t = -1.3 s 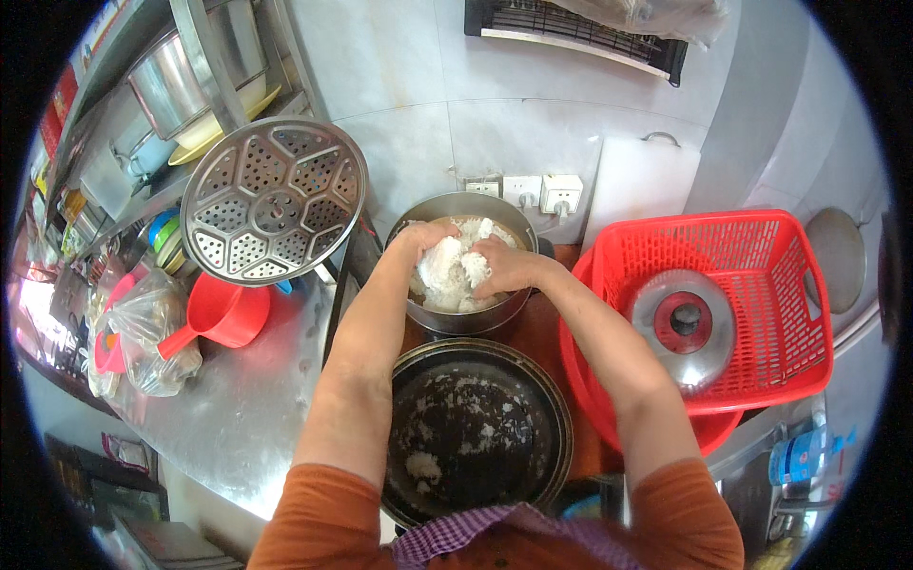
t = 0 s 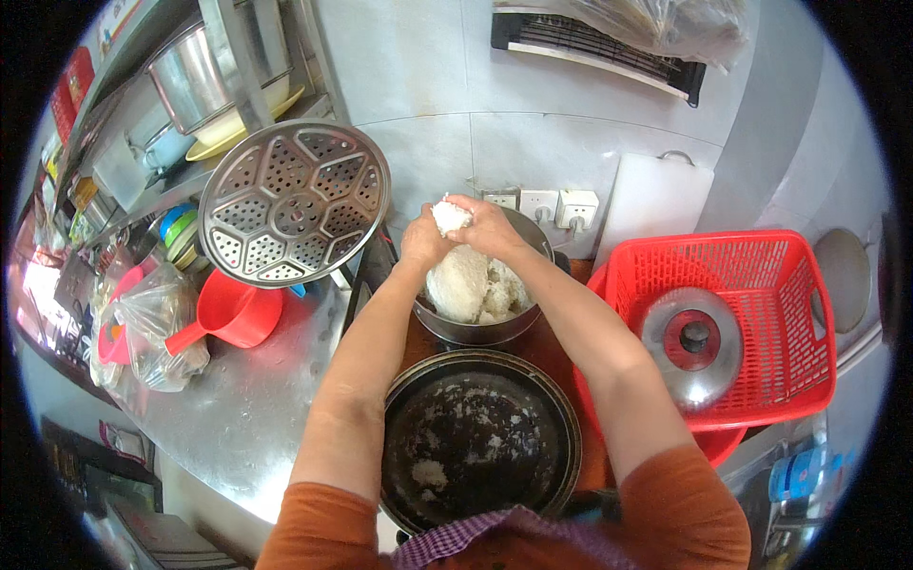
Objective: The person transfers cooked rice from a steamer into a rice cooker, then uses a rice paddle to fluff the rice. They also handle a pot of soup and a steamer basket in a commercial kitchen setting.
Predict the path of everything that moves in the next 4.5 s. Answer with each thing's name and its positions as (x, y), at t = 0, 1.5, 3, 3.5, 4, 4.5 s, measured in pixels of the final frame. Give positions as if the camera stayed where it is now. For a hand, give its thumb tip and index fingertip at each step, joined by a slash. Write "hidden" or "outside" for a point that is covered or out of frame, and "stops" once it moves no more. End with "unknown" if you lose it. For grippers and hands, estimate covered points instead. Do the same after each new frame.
left hand: (459, 241)/(431, 211) (475, 239)/(446, 229) (482, 247)/(472, 231) (463, 240)/(450, 241) (489, 254)/(481, 239) (466, 247)/(451, 230)
right hand: (451, 237)/(448, 201) (478, 248)/(487, 209) (478, 231)/(487, 213) (469, 247)/(485, 208) (476, 229)/(489, 212) (477, 214)/(490, 199)

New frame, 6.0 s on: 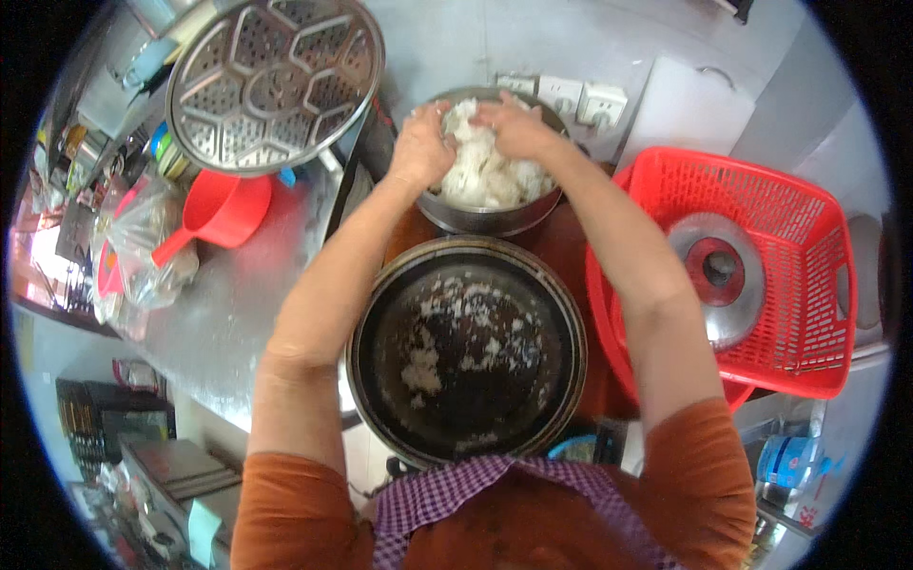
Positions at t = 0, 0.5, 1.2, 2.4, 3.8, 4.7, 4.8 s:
dark round pot liner mat: (471, 346) (471, 346) (475, 369) (452, 302) (437, 289) (423, 306) (422, 306)
left hand: (444, 135)/(445, 110) (424, 254)/(419, 238) (425, 274)/(440, 253) (439, 266)/(451, 256) (418, 260)/(417, 254) stops
right hand: (509, 144)/(476, 123) (480, 297)/(497, 286) (475, 330)/(477, 310) (462, 288)/(450, 275) (429, 392)/(433, 385) (485, 370)/(527, 352) (476, 369)/(517, 360)

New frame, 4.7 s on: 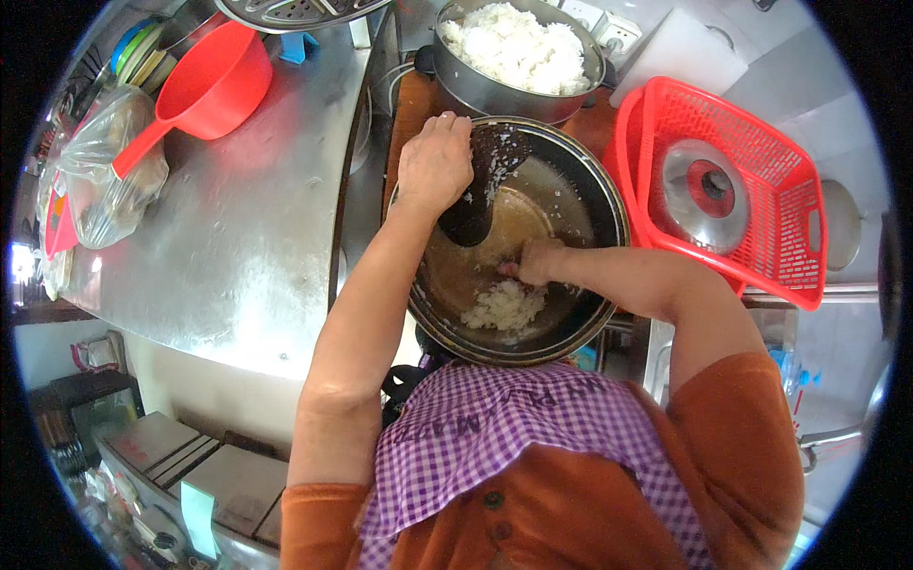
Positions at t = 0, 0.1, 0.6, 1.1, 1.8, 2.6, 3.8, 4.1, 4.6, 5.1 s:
dark round pot liner mat: (478, 182) (478, 182) (477, 183) (480, 182) (480, 183) (493, 160) (485, 178) (483, 186) (513, 217) (506, 236)
small clump of leftover rice: (505, 306) (505, 306) (482, 310) (458, 314) (517, 7) hidden hidden hidden hidden hidden
left hand: (460, 143)/(461, 132) (460, 143)/(459, 131) (461, 142)/(460, 135) (454, 146)/(451, 137) (453, 148)/(456, 135) (461, 140)/(461, 133) (456, 145)/(456, 136) (460, 146)/(460, 139) (537, 187)/(537, 176) (436, 85)/(432, 76)
right hand: (500, 269)/(535, 253) (490, 269)/(524, 262) (419, 293)/(433, 287) (417, 289)/(421, 302) (512, 23)/outside (466, 240)/(470, 231) (456, 279)/(458, 292) (522, 20)/(529, 22) outside/(511, 1) (533, 8)/(526, 4)

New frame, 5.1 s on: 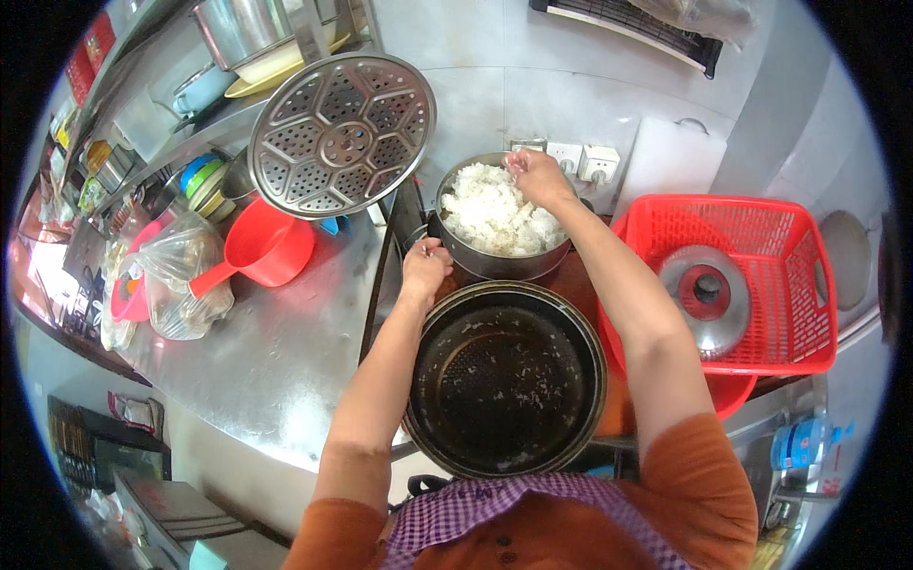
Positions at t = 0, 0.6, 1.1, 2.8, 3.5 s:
large dark metal pot: (505, 379) (493, 379) (523, 406) outside outside
left hand: (443, 253)/(442, 243) (402, 303)/(407, 275) (448, 314)/(447, 280) outside (516, 325)/(522, 313)
right hand: (513, 172)/(507, 168) (523, 383)/(533, 366) (603, 424)/(623, 413) unknown

